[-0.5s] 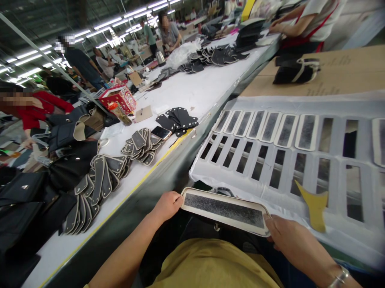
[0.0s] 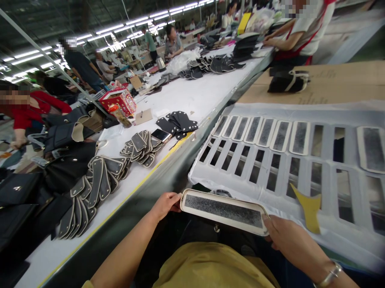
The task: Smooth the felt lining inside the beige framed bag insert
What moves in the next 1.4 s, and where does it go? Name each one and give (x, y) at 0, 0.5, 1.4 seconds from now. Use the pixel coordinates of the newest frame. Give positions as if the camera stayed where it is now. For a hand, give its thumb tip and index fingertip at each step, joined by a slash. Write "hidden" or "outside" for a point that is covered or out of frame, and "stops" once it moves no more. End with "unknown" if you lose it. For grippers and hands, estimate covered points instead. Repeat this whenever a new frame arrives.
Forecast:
left hand: (182, 193)/(182, 203) (186, 196)/(183, 204) (217, 229)/(222, 218)
right hand: (272, 227)/(263, 227) (272, 226)/(263, 224) (263, 217)/(263, 232)

